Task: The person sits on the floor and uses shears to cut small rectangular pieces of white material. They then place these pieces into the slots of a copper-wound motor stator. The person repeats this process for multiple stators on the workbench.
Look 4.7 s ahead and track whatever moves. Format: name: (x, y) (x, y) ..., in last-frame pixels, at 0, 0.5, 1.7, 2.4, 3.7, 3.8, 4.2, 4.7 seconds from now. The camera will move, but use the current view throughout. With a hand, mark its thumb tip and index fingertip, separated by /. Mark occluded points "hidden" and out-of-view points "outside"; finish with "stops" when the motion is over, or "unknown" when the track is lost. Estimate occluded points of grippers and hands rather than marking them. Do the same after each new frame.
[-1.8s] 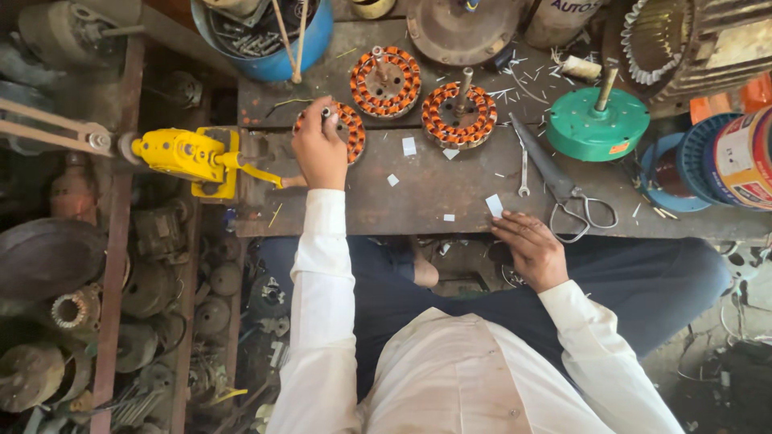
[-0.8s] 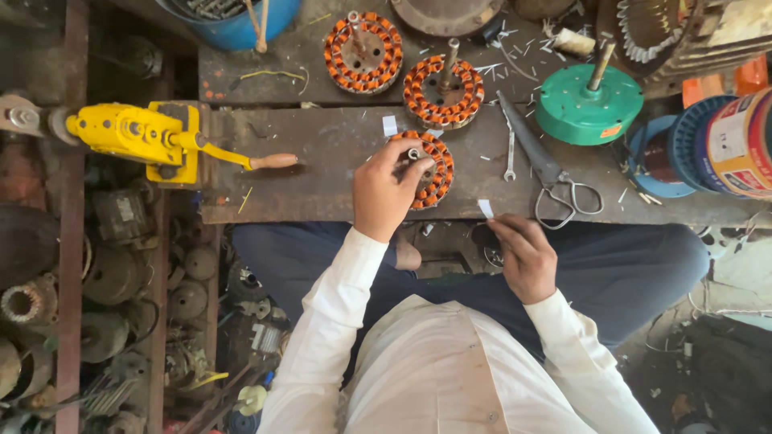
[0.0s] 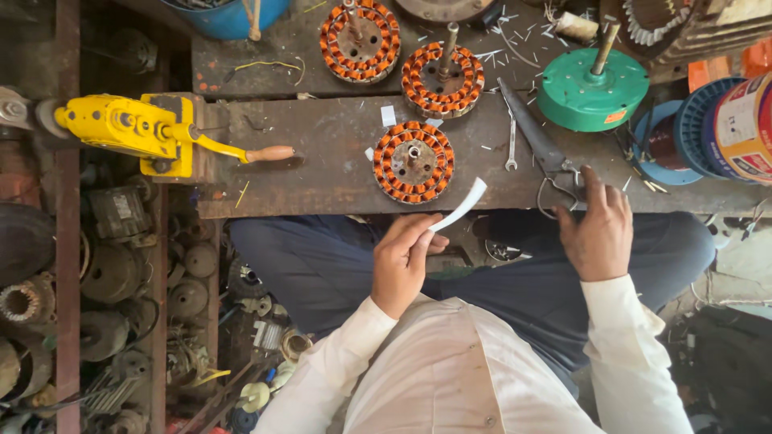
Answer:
large metal shears: (550, 160) (549, 228) (515, 226) (515, 228) (536, 154) stops
long white insulation strip: (462, 207) (505, 144) (512, 126) (506, 114) stops
small white insulation piece: hidden hidden hidden (500, 160) (473, 222) (468, 219) (454, 194) hidden
left hand: (428, 231)/(438, 217) (480, 168)/(480, 158) (496, 169)/(496, 157) (495, 167)/(492, 157) (466, 226)/(469, 218) (465, 225)/(468, 217) (398, 201)/(378, 177) (427, 202)/(377, 133)
right hand: (560, 204)/(582, 165) (551, 274)/(548, 227) (507, 276)/(506, 225) (510, 279)/(508, 228) (480, 225)/(484, 208) (474, 221)/(477, 207) (463, 199)/(463, 189) (450, 184)/(452, 175)

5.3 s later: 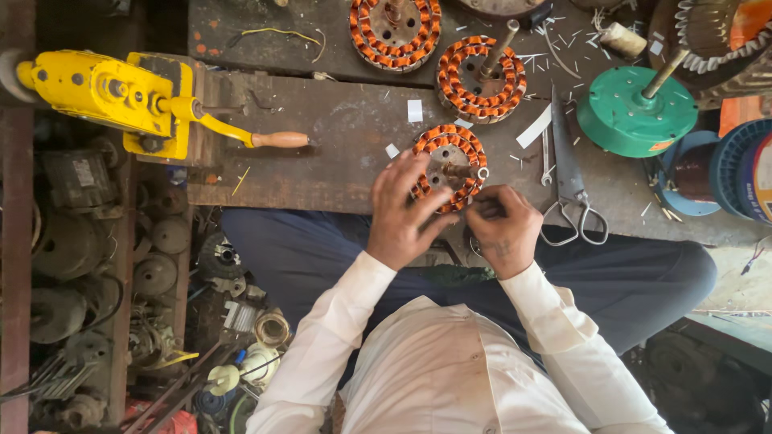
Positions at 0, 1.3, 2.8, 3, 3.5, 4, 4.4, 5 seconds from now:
large metal shears: (569, 180) (569, 180) (569, 180) (569, 180) (572, 186) (578, 197) (588, 254) (546, 251)
long white insulation strip: (534, 127) (534, 127) (534, 127) (534, 127) (534, 127) (540, 104) (549, 130) (561, 149)
left hand: (452, 217)/(444, 183) (448, 221)/(450, 195) (449, 220)/(450, 199) (447, 221)/(447, 199) (448, 239)/(441, 220) (540, 135)/(537, 137) (555, 138)/(556, 126) (573, 173)/(570, 156)
right hand: (474, 204)/(481, 196) (466, 207)/(471, 189) (473, 199)/(480, 194) (469, 200)/(482, 193) (576, 222)/(594, 206) (576, 241)/(605, 206) (585, 304)/(598, 264) (533, 312)/(524, 254)

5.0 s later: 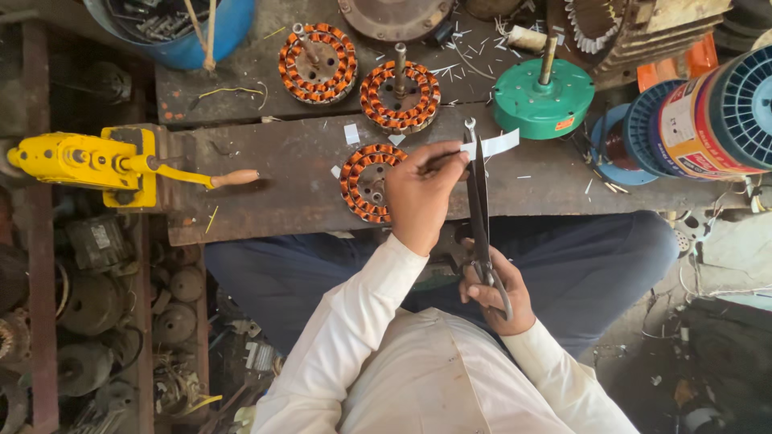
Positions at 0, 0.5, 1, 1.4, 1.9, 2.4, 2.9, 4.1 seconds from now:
large metal shears: (480, 235) (486, 236) (486, 238) (492, 229) (496, 180) (487, 178) stops
long white insulation strip: (492, 145) (475, 112) stops
small white insulation piece: hidden (469, 160) (463, 167) (458, 184) (454, 250) (418, 231) hidden hidden
left hand: (465, 157)/(461, 144) (465, 167)/(464, 156) (458, 172)/(460, 159) (459, 191)/(460, 173) (445, 256)/(448, 247) (410, 242)/(406, 229) (381, 220)/(325, 176) (383, 222)/(334, 180)
right hand: (470, 292)/(462, 242) (473, 290)/(469, 245) (477, 296)/(474, 249) (478, 275)/(486, 235) (503, 216)/(511, 180) (426, 233)/(427, 226) (407, 209)/(408, 205) (405, 203)/(402, 194)

